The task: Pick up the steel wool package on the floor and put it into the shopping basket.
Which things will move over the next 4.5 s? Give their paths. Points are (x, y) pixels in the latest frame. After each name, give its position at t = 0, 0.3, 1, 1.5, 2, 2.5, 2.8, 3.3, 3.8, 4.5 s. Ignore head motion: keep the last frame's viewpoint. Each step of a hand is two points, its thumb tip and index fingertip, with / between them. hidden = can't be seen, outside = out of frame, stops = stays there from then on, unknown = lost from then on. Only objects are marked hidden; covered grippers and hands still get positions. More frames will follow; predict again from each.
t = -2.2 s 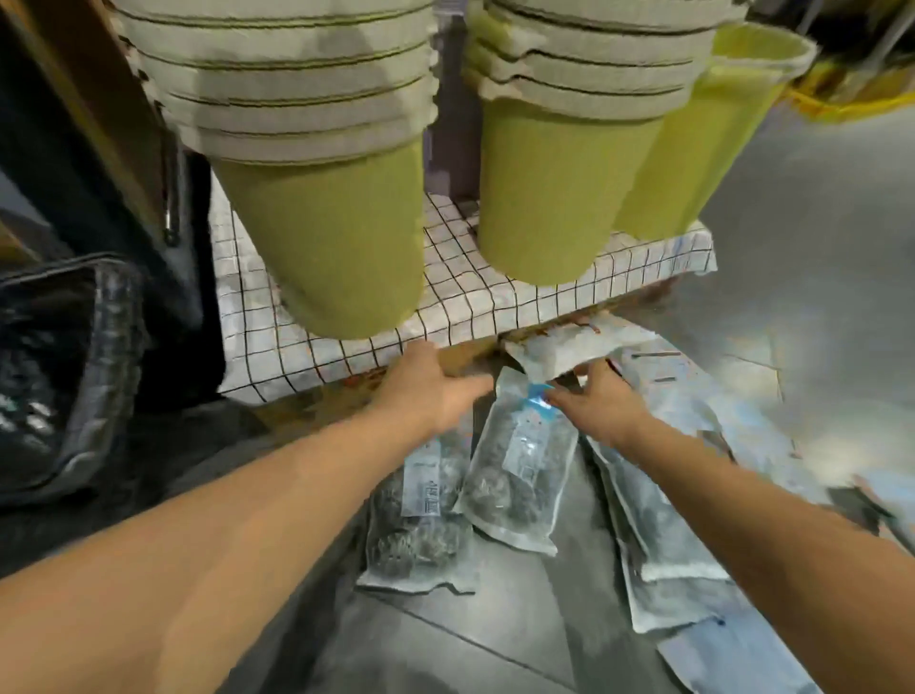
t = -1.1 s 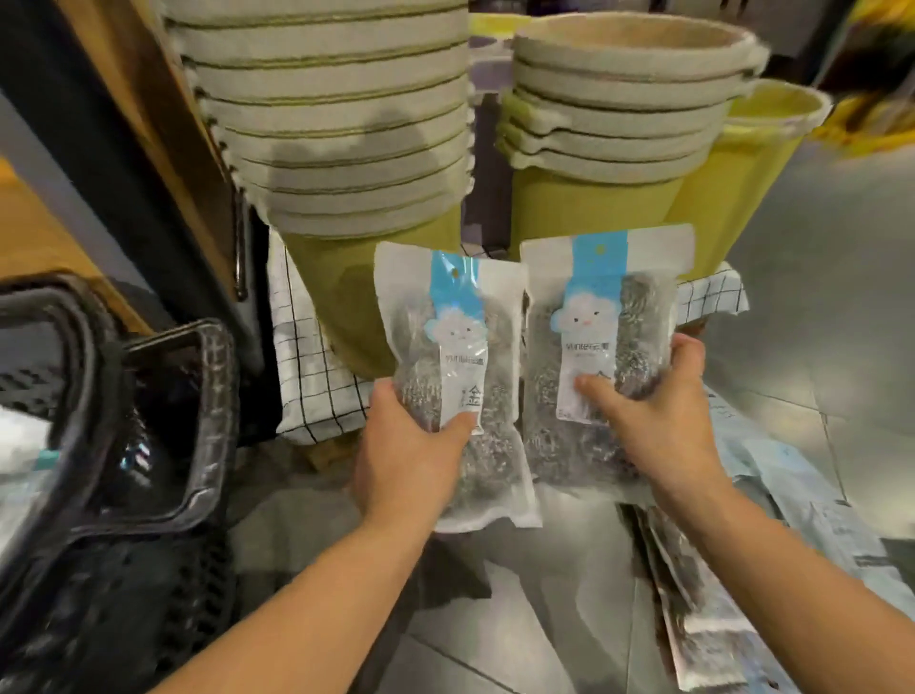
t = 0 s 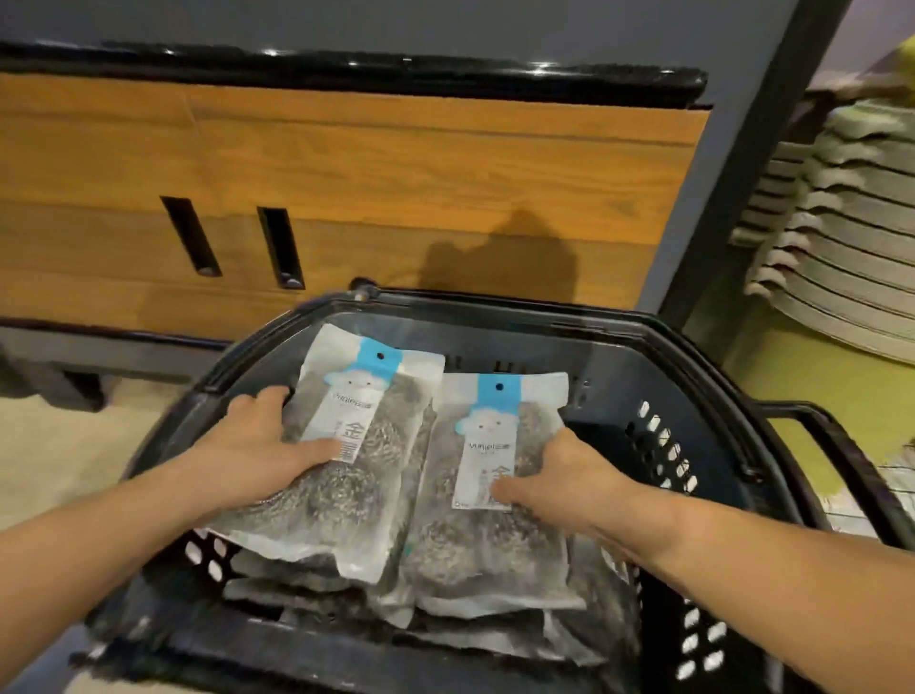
steel wool package: (336, 451) (344, 471) hidden hidden hidden hidden outside outside outside hidden
steel wool package: (489, 494) (504, 496) hidden hidden hidden hidden (523, 492) stops
steel wool package: outside outside outside outside outside outside outside (441, 413) (431, 449) hidden
steel wool package: outside outside outside outside outside outside outside (646, 411) (613, 499) hidden
left hand: (348, 441)/(287, 389) (424, 402)/(376, 341) outside outside outside outside outside (449, 429)/(417, 377) (444, 474)/(410, 384) outside
right hand: (493, 490)/(511, 455) (534, 439)/(558, 417) outside outside outside outside outside (650, 406)/(639, 398) (636, 524)/(624, 486) outside

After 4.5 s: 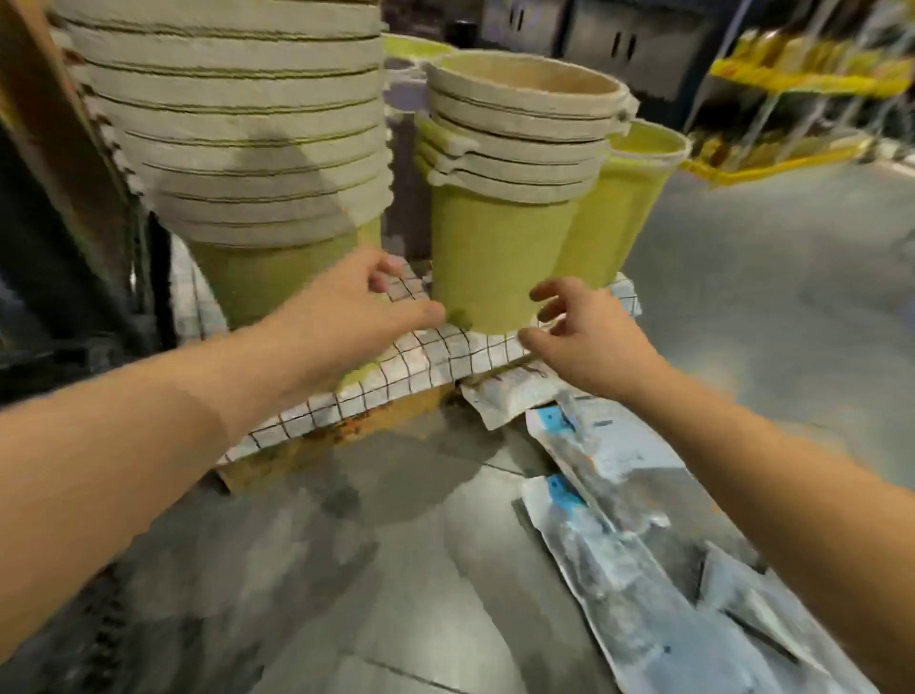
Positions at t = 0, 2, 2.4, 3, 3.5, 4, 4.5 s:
steel wool package: (608, 479) (346, 310) hidden hidden hidden hidden hidden
steel wool package: (618, 436) hidden hidden outside outside outside outside
left hand: (448, 297)/(414, 263) (306, 233)/(322, 244) unknown

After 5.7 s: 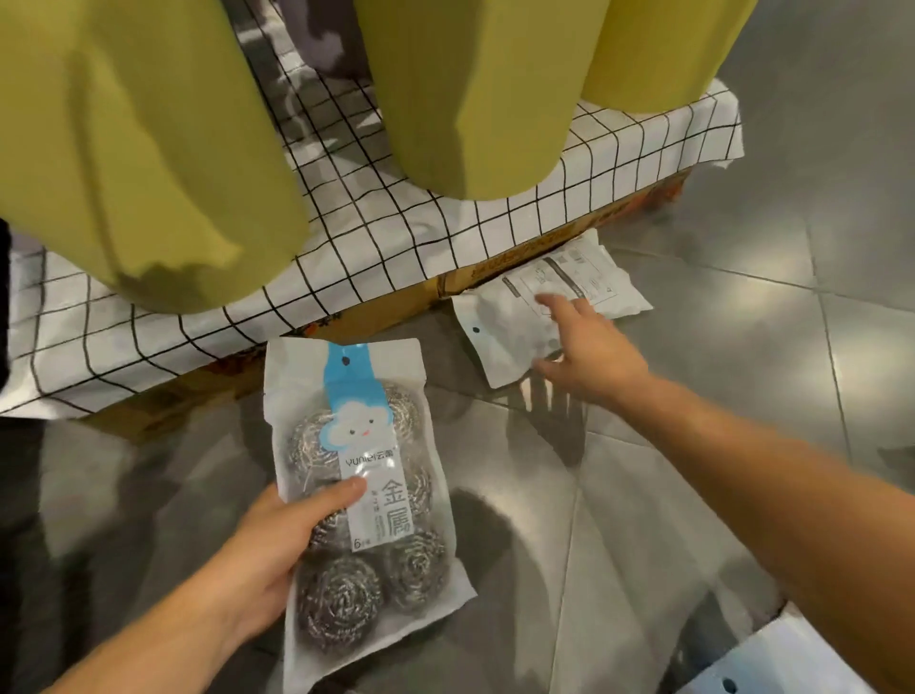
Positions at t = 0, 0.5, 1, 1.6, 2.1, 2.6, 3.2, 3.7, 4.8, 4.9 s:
steel wool package: (365, 494) (281, 502) (283, 475) hidden hidden hidden hidden outside stops
steel wool package: (550, 305) (516, 317) (660, 411) hidden hidden hidden hidden hidden hidden hidden
black shopping basket: outside outside outside outside outside outside outside (85, 425) stops
left hand: (369, 494)/(367, 465) (294, 503)/(292, 480) (314, 431)/(302, 382) unknown
right hand: (530, 362)/(536, 292) (544, 367)/(539, 282) (664, 393)/(644, 365) unknown

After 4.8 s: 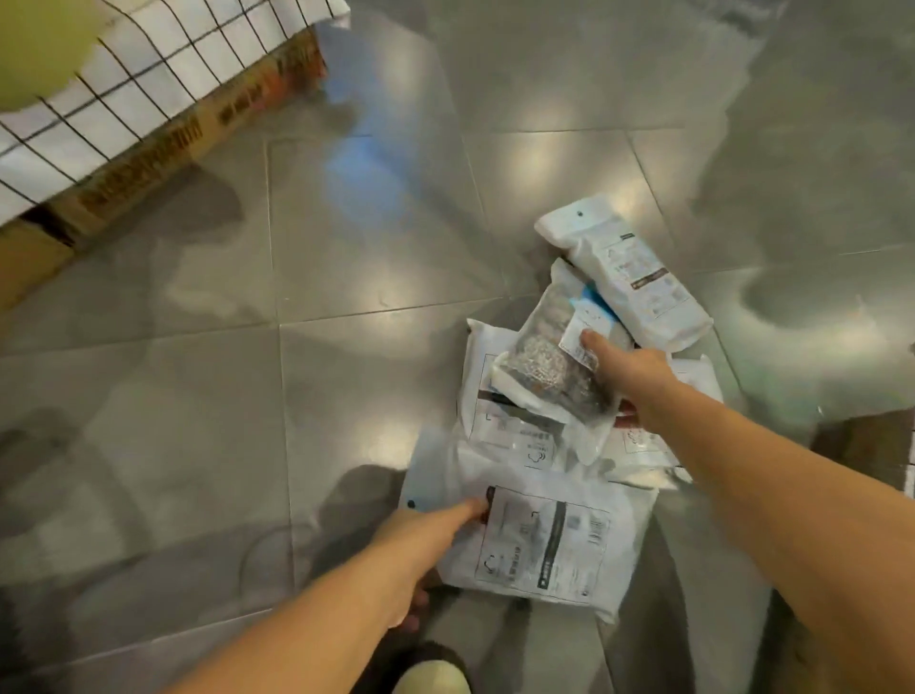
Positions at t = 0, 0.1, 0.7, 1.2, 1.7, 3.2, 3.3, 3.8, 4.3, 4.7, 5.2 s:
steel wool package: (532, 529) (530, 531) (473, 516) (398, 494) (53, 50) hidden hidden hidden hidden hidden hidden
steel wool package: (565, 355) (561, 353) (563, 351) (551, 361) outside hidden hidden hidden hidden hidden hidden
steel wool package: (508, 408) (508, 408) (508, 408) (508, 408) (508, 408) (508, 408) (508, 408) (508, 408) (508, 408) (479, 396) (354, 165)
steel wool package: (625, 275) (625, 275) (625, 275) (625, 275) (625, 275) (625, 275) (625, 275) (625, 275) (625, 275) (609, 266) outside
left hand: (487, 492)/(450, 529) (490, 483)/(446, 528) (472, 448)/(390, 410) (455, 495)/(385, 397) outside unknown
right hand: (578, 328)/(624, 359) (571, 327)/(613, 356) (569, 337)/(597, 350) (557, 352)/(564, 356) outside unknown

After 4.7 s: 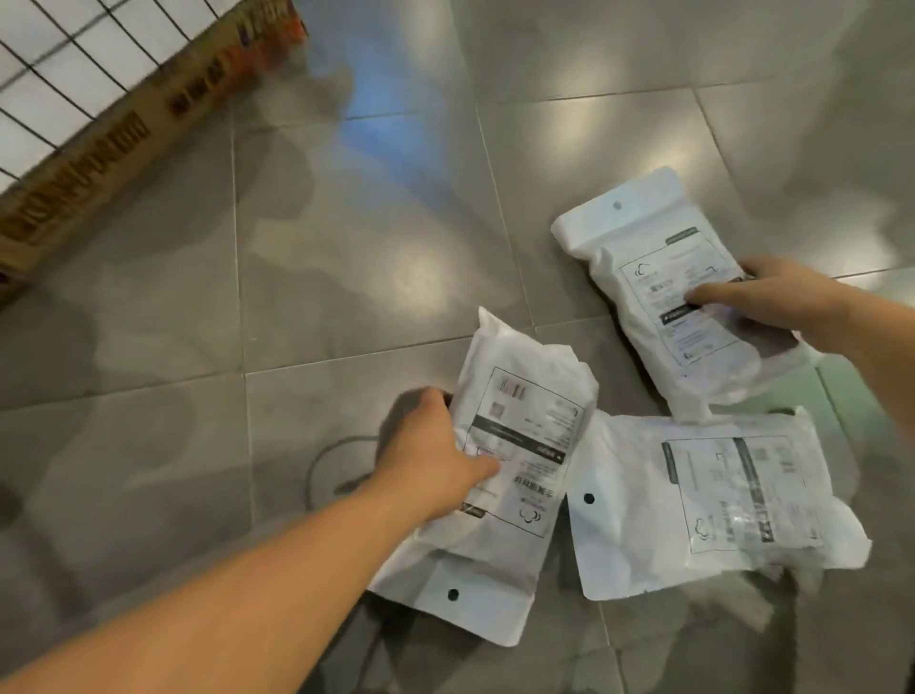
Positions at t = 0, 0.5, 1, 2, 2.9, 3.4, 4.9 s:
steel wool package: (493, 475) (105, 314) hidden hidden hidden hidden hidden
steel wool package: (712, 498) (712, 498) (712, 498) (712, 498) (712, 498) (682, 511) hidden
left hand: (504, 467)/(460, 419) (242, 312)/(192, 187) unknown
right hand: (687, 299)/(697, 298) (629, 4)/outside unknown

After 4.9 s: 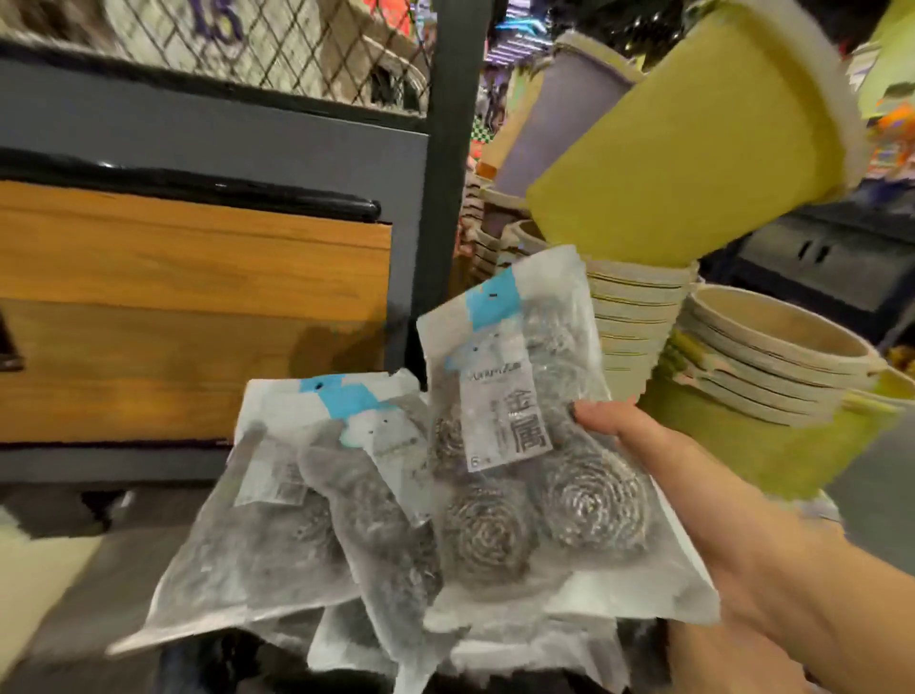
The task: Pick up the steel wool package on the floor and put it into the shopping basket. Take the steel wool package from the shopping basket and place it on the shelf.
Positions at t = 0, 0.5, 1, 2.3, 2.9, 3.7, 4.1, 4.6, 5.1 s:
steel wool package: (651, 569) (651, 569) (651, 569) (637, 456) (641, 458) (641, 467) (656, 433) hidden hidden
steel wool package: (257, 522) (257, 522) (257, 522) (263, 501) (250, 520) (240, 529) (62, 538) hidden hidden
steel wool package: (379, 515) (379, 515) (379, 515) (358, 486) (354, 488) (345, 502) (223, 479) hidden hidden
steel wool package: hidden hidden hidden (614, 456) (608, 465) (609, 486) (620, 451) hidden hidden
steel wool package: hidden (506, 489) (501, 456) (493, 451) (493, 460) (495, 483) (439, 456) hidden hidden
black shopping basket: (429, 615) (429, 615) (429, 615) (501, 568) (509, 562) (502, 581) (474, 579) hidden hidden

